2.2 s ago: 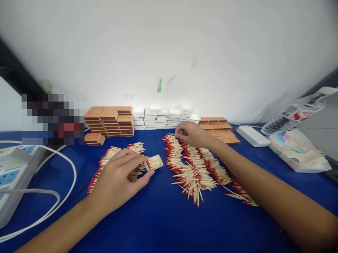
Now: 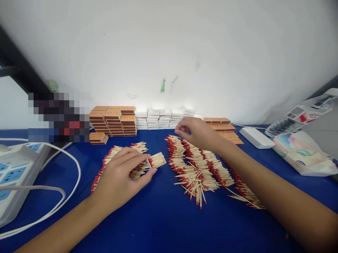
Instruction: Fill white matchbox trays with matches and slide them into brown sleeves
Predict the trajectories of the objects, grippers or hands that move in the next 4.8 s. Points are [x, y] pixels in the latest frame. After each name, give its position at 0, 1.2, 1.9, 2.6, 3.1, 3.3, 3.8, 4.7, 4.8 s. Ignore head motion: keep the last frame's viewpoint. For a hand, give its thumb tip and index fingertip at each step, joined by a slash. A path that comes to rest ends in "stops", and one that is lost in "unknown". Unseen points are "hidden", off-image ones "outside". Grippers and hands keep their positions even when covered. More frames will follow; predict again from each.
pinch of red-tipped matches: hidden hidden hidden [178, 133] [156, 152] [155, 155] hidden hidden hidden
right hand: [177, 132]/[178, 136] [184, 134]/[185, 138] [185, 136]/[186, 140] [183, 131]/[184, 136] [165, 152]/[167, 159] [163, 154]/[164, 160] [180, 133]/[181, 136] stops

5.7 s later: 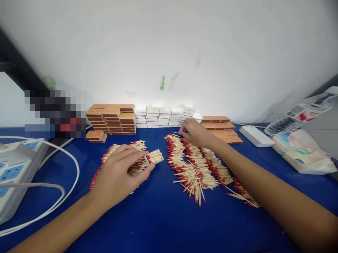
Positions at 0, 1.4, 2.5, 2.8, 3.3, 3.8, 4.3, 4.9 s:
pinch of red-tipped matches: [177, 133] [155, 152] hidden hidden hidden hidden hidden hidden
pinch of red-tipped matches: hidden hidden [186, 135] [184, 134] [160, 150] [155, 157] hidden hidden
right hand: [180, 132]/[182, 135] [162, 148]/[163, 152] [191, 135]/[192, 137] [187, 134]/[190, 136] [165, 148]/[168, 150] [162, 158]/[162, 160] [165, 141]/[169, 143] [178, 135]/[179, 137]

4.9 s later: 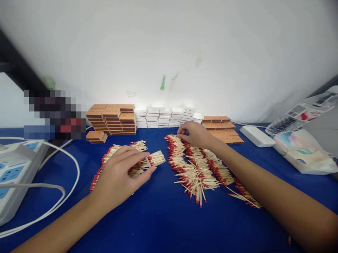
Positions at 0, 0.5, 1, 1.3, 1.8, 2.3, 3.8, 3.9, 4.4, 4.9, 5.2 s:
pinch of red-tipped matches: hidden hidden [177, 134] [177, 133] [177, 133] [177, 133] [154, 154] [154, 154] [156, 154] hidden hidden
right hand: [179, 135]/[180, 138] [179, 135]/[180, 138] [182, 134]/[182, 136] [181, 134]/[182, 136] [182, 133]/[183, 136] [180, 133]/[182, 135] [161, 151]/[162, 153] [159, 150]/[160, 151] [162, 152]/[166, 152] [159, 153]/[166, 154] [158, 154]/[165, 156]

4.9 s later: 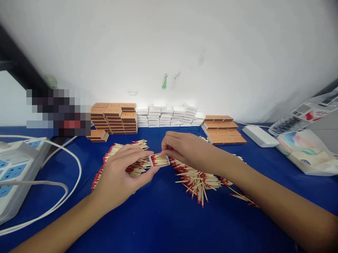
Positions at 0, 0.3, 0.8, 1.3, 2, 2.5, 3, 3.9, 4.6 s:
white matchbox tray: [160, 160] [158, 158] [160, 159] [158, 155] [152, 151] [147, 148] [146, 143] [151, 145] [154, 149]
brown matchbox sleeve: [129, 116] [129, 116] [129, 116] [129, 116] [129, 116] [126, 115] [171, 133] [171, 141] [172, 143]
left hand: [155, 166]/[155, 155] [154, 165]/[154, 152] [155, 164]/[154, 151] [152, 161]/[151, 150] [148, 158]/[144, 148] [145, 155]/[141, 146] [144, 151]/[140, 142] [147, 152]/[142, 144] [151, 157]/[146, 147]
right hand: [161, 152]/[167, 154] [160, 153]/[167, 155] [160, 153]/[167, 155] [159, 147]/[161, 149] [155, 128]/[160, 132] [127, 116]/[136, 120] [175, 130]/[181, 141] [176, 141]/[181, 151] [176, 141]/[180, 152]

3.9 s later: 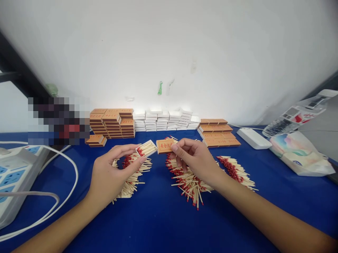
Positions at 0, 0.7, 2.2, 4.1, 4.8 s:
brown matchbox sleeve: [165, 145] [166, 147] [154, 172] [218, 134] [209, 131]
left hand: [144, 157]/[138, 149] [147, 161]/[142, 152] [157, 188]/[152, 154] [150, 174]/[157, 166] [150, 176]/[158, 167]
right hand: [170, 145]/[176, 154] [170, 146]/[175, 156] [160, 168]/[146, 156] [212, 137]/[221, 138] [202, 135]/[214, 130]

